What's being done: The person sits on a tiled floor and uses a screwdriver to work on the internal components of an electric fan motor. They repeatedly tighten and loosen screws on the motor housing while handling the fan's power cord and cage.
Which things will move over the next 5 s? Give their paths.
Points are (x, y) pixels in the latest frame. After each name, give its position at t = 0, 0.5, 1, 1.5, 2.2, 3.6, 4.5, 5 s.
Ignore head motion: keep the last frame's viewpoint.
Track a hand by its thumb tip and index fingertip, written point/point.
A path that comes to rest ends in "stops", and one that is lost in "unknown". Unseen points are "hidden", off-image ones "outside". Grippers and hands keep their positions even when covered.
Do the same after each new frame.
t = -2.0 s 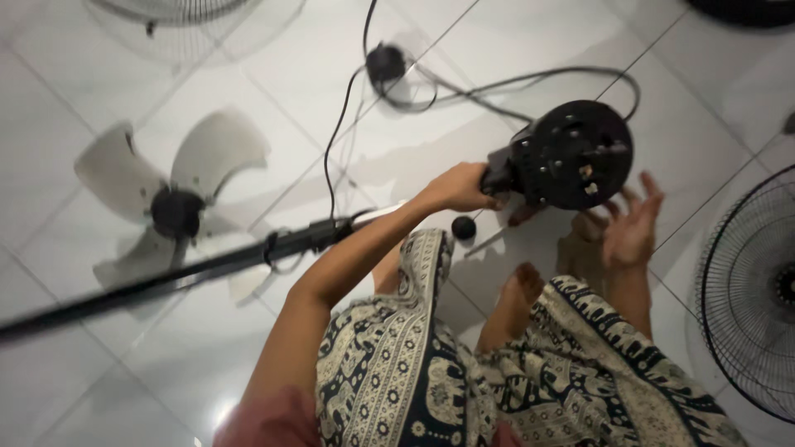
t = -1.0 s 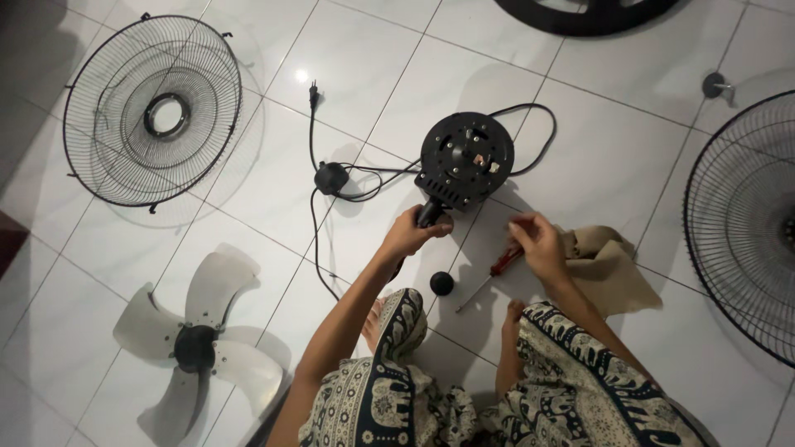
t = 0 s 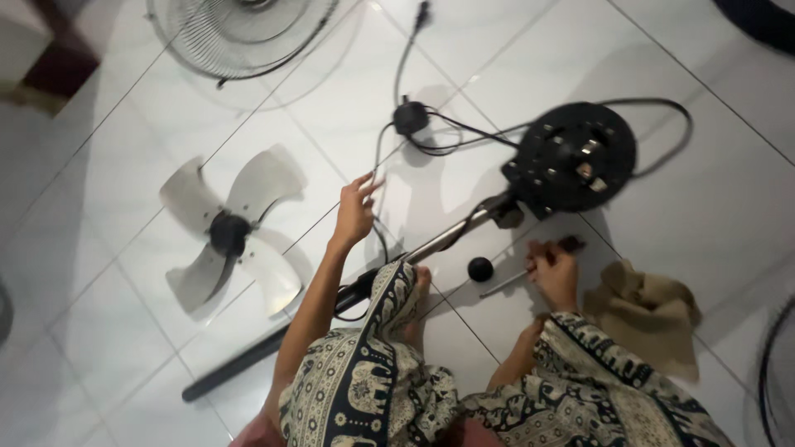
black fan motor on pole: (574, 159) (574, 159) (574, 159) (574, 159) (574, 159) (568, 182) (547, 138) (556, 132)
wire fan cage with open center ring: (246, 19) (246, 19) (246, 19) (270, 9) outside (479, 12) (425, 0) (457, 25)
left hand: (368, 203)/(384, 180) (284, 138)/(292, 140) (282, 73)/(291, 81) (315, 102)/(313, 94) (317, 155)/(319, 125) (357, 185)/(376, 146) (321, 186)/(343, 150) (353, 184)/(373, 153)
right hand: (533, 243)/(527, 253) (440, 209)/(435, 197) (439, 210)/(437, 202) (438, 212)/(435, 205) (503, 234)/(496, 226) (590, 242)/(586, 241) (548, 130)/(550, 130) (565, 138)/(571, 125)

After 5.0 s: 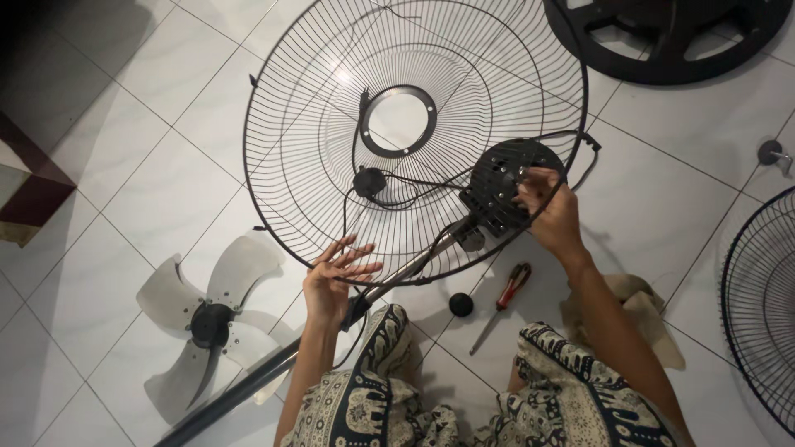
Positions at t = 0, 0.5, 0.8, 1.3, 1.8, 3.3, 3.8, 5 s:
wire fan cage with open center ring: (399, 122) (452, 136) (506, 154) (520, 165) (526, 184) (335, 141) (361, 152) (357, 141)
red-handled screwdriver: (502, 305) (502, 305) (502, 305) (502, 305) (502, 305) (502, 305) (509, 308) (506, 190)
left hand: (338, 273)/(352, 238) (362, 288)/(384, 252) (391, 295)/(412, 258) (400, 294)/(420, 261) (412, 295)/(432, 267) (324, 248)/(315, 231) (357, 246)/(340, 230) (491, 239)/(480, 190)
right hand: (523, 187)/(525, 174) (678, 227)/(604, 198) (754, 291)/(667, 226) (667, 294)/(674, 240) (658, 305)/(664, 258) (569, 252)/(574, 259) (515, 291)/(519, 294) (528, 198)/(533, 190)

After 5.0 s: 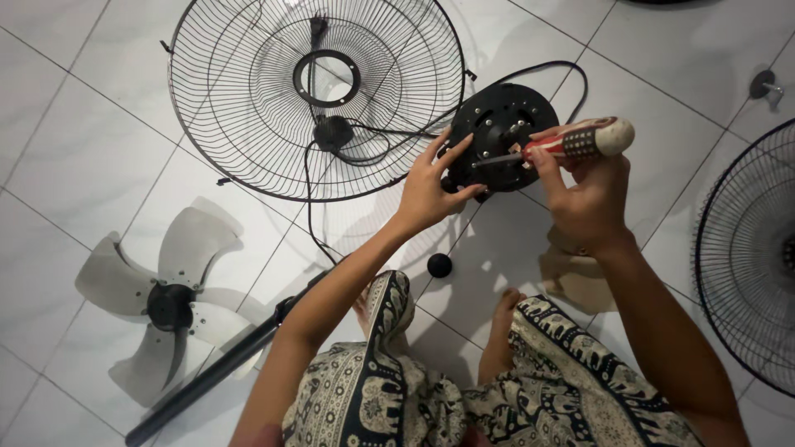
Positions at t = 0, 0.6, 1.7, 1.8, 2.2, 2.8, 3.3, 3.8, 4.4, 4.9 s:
black fan motor on pole: (502, 138) (504, 134) (488, 151) (482, 150) (509, 149) (502, 151) (495, 128) (496, 149) (511, 157) (502, 162)
red-handled screwdriver: (553, 147) (539, 141) (479, 134) (481, 143) (489, 141) (487, 124) (504, 152) (506, 192) (534, 196) (533, 163)
left hand: (483, 192)/(472, 137) (484, 189)/(469, 131) (474, 144)/(487, 145) (473, 146)/(486, 145) (484, 151)/(491, 143) (488, 150)/(491, 140) (484, 148)/(494, 143) (491, 160)/(481, 148) (482, 162)/(492, 155) (490, 160)/(503, 154)
right hand: (539, 149)/(544, 139) (532, 147)/(534, 136) (477, 87)/(484, 101) (483, 69)/(487, 123) (464, 97)/(484, 123) (518, 126)/(504, 124) (544, 152)/(507, 155) (489, 161)/(497, 130) (532, 164)/(484, 158) (495, 148)/(520, 116)

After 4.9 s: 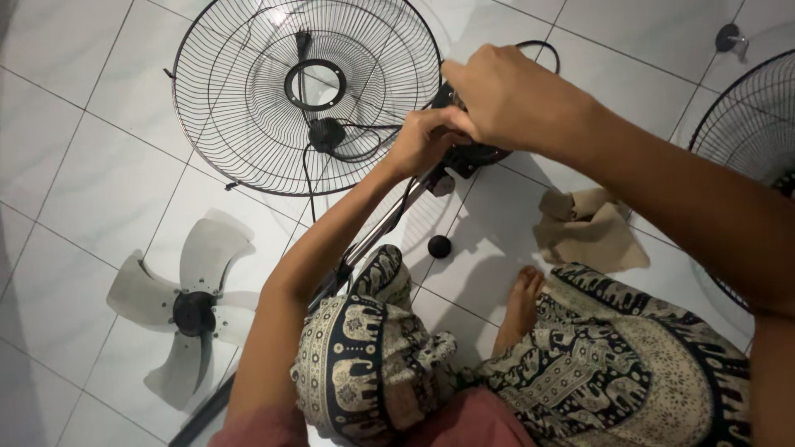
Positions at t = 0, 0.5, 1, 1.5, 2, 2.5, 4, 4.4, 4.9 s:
red-handled screwdriver: (457, 104) (480, 120) hidden hidden hidden hidden (462, 118) stops
left hand: (461, 139)/(470, 131) (469, 138)/(468, 126) (458, 134)/(465, 130) (469, 139)/(466, 134) (473, 138)/(470, 128) (456, 146)/(471, 141) (471, 142)/(456, 138) (466, 140)/(454, 141) (462, 163)/(460, 145)
right hand: (451, 119)/(469, 86) (504, 133)/(486, 132) (458, 124)/(488, 105) (452, 125)/(453, 106) (447, 121)/(459, 94) (450, 113)/(471, 79) (467, 123)/(457, 100) (456, 139)/(462, 87) (477, 127)/(460, 119)

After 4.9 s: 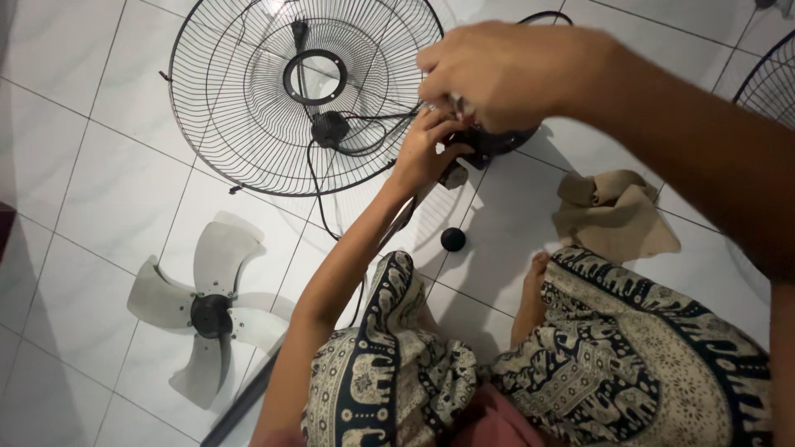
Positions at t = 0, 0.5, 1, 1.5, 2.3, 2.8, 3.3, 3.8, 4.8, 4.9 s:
black fan motor on pole: (489, 135) (474, 115) (473, 107) (474, 97) (474, 106) (463, 115) (474, 114) (474, 121) (482, 114) (484, 106)
red-handled screwdriver: (462, 108) (469, 98) (471, 94) (476, 84) (462, 90) (457, 91) (452, 92) (448, 92) (440, 91) (440, 85)
left hand: (465, 148)/(461, 130) (460, 128)/(452, 128) (454, 136)/(457, 123) (454, 132)/(458, 120) (452, 132)/(457, 121) (451, 122)/(450, 116) (455, 122)/(455, 113) (456, 123)/(452, 118) (461, 115)/(454, 109) (460, 115)/(456, 107)
right hand: (477, 116)/(457, 108) (478, 104)/(482, 86) (474, 93)/(488, 63) (476, 95)/(495, 50) (474, 86)/(464, 71) (446, 92)/(482, 74) (456, 91)/(441, 79) (436, 100)/(448, 73) (441, 100)/(431, 83) (452, 98)/(446, 98)

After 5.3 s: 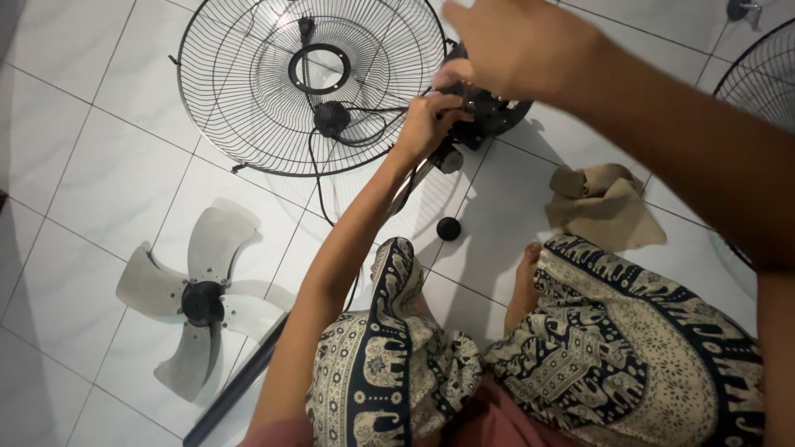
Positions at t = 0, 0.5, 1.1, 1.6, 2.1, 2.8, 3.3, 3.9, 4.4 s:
black fan motor on pole: (487, 102) (493, 105) (472, 107) (478, 114) (466, 100) (491, 105) (500, 99) stops
red-handled screwdriver: (460, 81) (463, 84) (458, 87) (454, 90) (509, 87) (623, 82) (621, 117) (646, 107) (624, 104)
left hand: (461, 113)/(466, 105) (465, 129)/(464, 110) (452, 118)/(454, 115) (462, 125)/(452, 116) (457, 126)/(453, 118) (457, 153)/(470, 135) (476, 123)/(463, 143) (459, 144)/(462, 135) (508, 215)/(500, 207)
right hand: (475, 74)/(474, 67) (478, 82)/(467, 87) (445, 74)/(467, 18) (464, 82)/(444, 73) (445, 65)/outside (630, 100)/(672, 57) (630, 116)/(678, 92) (671, 101)/(709, 90) (635, 99)/(678, 83)

